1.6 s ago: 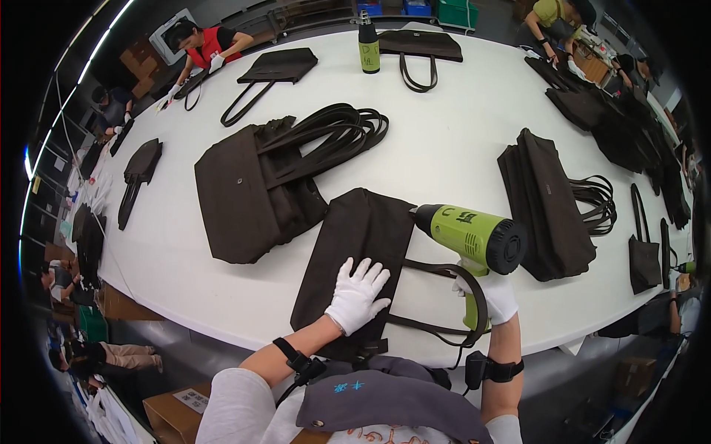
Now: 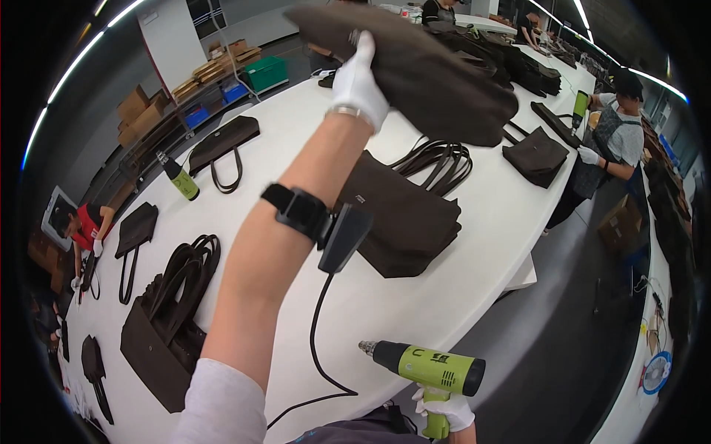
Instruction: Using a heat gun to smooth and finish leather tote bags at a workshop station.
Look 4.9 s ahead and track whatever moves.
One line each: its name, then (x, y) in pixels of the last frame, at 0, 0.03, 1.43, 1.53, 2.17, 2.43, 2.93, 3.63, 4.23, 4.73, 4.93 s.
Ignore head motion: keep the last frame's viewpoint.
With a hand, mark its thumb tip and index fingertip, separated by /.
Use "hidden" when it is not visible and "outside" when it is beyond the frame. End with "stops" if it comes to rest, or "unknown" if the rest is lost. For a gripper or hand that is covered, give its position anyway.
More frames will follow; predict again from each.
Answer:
dark brown tote bag: (417, 72) (396, 89) (369, 91) stops
green and black heat gun: (431, 370) (421, 368) (356, 303) (352, 300) (360, 301) stops
stack of dark brown tote bags: (400, 219) (400, 219) (400, 219) (400, 219) (400, 219) (400, 219) (378, 205) (387, 178) (114, 204) (112, 360) (112, 360)
left hand: (348, 40)/(362, 44) (345, 58)/(353, 59) (340, 289)/(320, 265) (336, 322)/(319, 296) (341, 366)/(342, 359) (320, 358)/(325, 353) (383, 207)/(337, 208) (379, 221)/(391, 213) (90, 273)/(85, 249) (157, 415)/(165, 414) (165, 421)/(170, 418)
right hand: (418, 406)/(414, 383) (416, 406)/(412, 384) (348, 331)/(348, 327) (358, 324)/(371, 313) (445, 325)/(436, 317) (432, 324)/(420, 319) (427, 237)/(426, 236) (442, 155)/(428, 145) (152, 185)/(138, 149) (191, 406)/(196, 401) (208, 404)/(213, 396)

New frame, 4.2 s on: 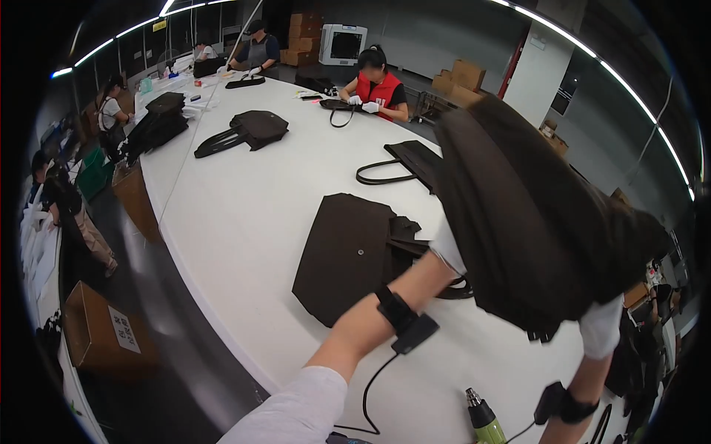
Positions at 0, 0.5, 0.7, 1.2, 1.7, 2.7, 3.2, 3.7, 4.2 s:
stack of dark brown tote bags: (539, 222) (293, 176) stops
stack of dark brown tote bags: (350, 255) (350, 255) (350, 255) (358, 264) (361, 268) (381, 304) stops
left hand: (463, 193)/(492, 188) (245, 235)/(246, 241) (242, 247)/(245, 249) (325, 266)/(326, 274) (328, 269)/(329, 277) (343, 283)/(344, 252) (402, 441)/(407, 428) (418, 432)/(410, 429) (432, 422)/(416, 422)
right hand: (585, 292)/(602, 265) (325, 326)/(329, 326) (341, 347)/(344, 344) (368, 398)/(371, 399) (408, 347)/(424, 338) (385, 402)/(391, 391) (409, 434)/(398, 420) (421, 432)/(414, 421) (433, 440)/(424, 422)

